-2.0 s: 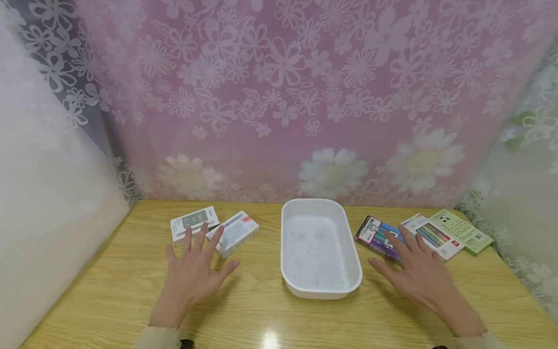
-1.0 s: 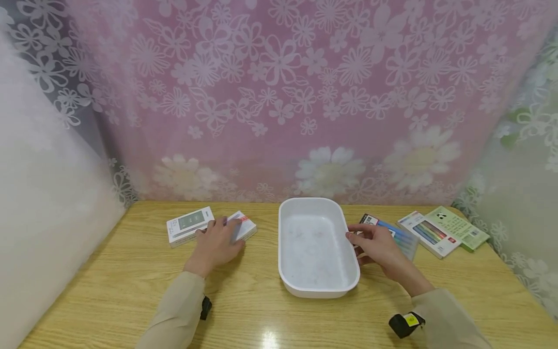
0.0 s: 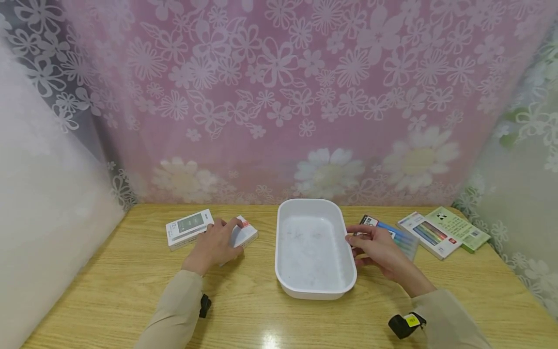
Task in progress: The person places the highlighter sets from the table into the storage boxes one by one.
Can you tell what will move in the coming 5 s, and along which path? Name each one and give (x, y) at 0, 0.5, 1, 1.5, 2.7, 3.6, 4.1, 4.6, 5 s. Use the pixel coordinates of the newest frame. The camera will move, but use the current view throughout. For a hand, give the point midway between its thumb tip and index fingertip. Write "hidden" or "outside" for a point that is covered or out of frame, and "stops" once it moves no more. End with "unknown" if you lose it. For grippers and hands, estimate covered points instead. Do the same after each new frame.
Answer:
white box with red sticker: (235, 236) (235, 230) (238, 227) (251, 230) (288, 235) (308, 243) (316, 247) (317, 254) (315, 259)
left hand: (248, 237) (249, 232) (252, 230) (264, 234) (298, 244) (318, 250) (326, 253) (329, 260) (329, 263)

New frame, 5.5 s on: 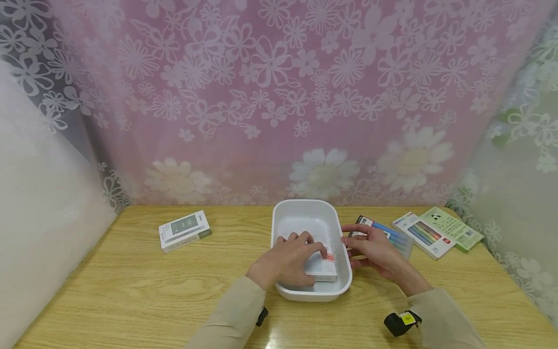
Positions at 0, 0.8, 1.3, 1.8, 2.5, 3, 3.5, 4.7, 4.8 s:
left hand: (326, 268) (327, 263) (321, 249) (306, 236) (265, 236) (244, 234) (227, 231) (216, 227) (214, 227)

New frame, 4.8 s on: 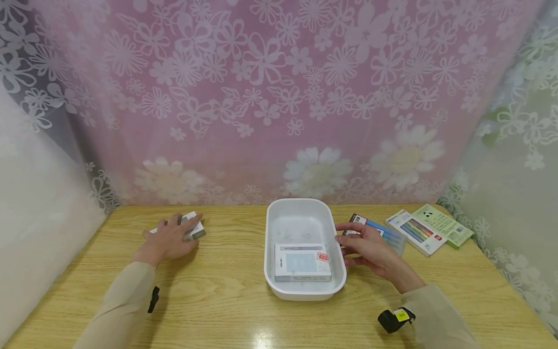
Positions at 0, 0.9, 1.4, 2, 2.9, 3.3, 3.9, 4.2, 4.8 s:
white box with gray-green picture: (179, 230) (186, 231) (195, 227) (207, 224) (238, 222) (254, 217) (277, 212) (286, 210) (293, 212)
left hand: (207, 227) (211, 231) (220, 227) (232, 227) (262, 224) (278, 220) (300, 216) (308, 215) (315, 217)

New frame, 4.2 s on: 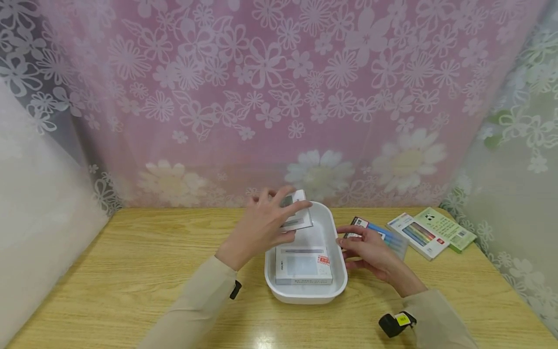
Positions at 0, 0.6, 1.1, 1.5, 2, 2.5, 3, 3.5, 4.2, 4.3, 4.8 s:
white box with gray-green picture: (287, 212) (294, 214) (294, 218) (295, 220) (298, 224) (301, 230) stops
left hand: (309, 217) (316, 219) (315, 222) (316, 223) (322, 226) (324, 230) (319, 232) (300, 229) (273, 232) (274, 234) (273, 239)

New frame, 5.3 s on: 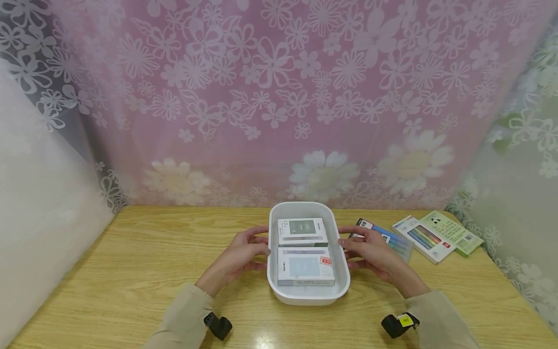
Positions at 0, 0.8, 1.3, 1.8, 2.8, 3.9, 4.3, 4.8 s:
right hand: (343, 234) (343, 237) (363, 232) (375, 239) (374, 244) (375, 244) (378, 243) (381, 244)

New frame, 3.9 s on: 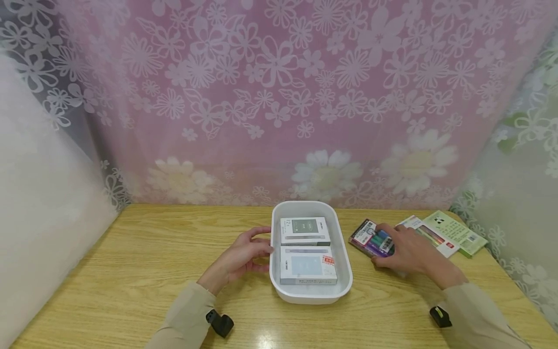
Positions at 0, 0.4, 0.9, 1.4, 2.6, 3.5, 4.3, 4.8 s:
clear pack of colored highlighters: (378, 243) (381, 242) (383, 241) (382, 237) (353, 238) (324, 243) (308, 257) (307, 260)
right hand: (378, 243) (380, 243) (383, 244) (383, 240) (355, 242) (328, 249) (312, 262) (309, 267)

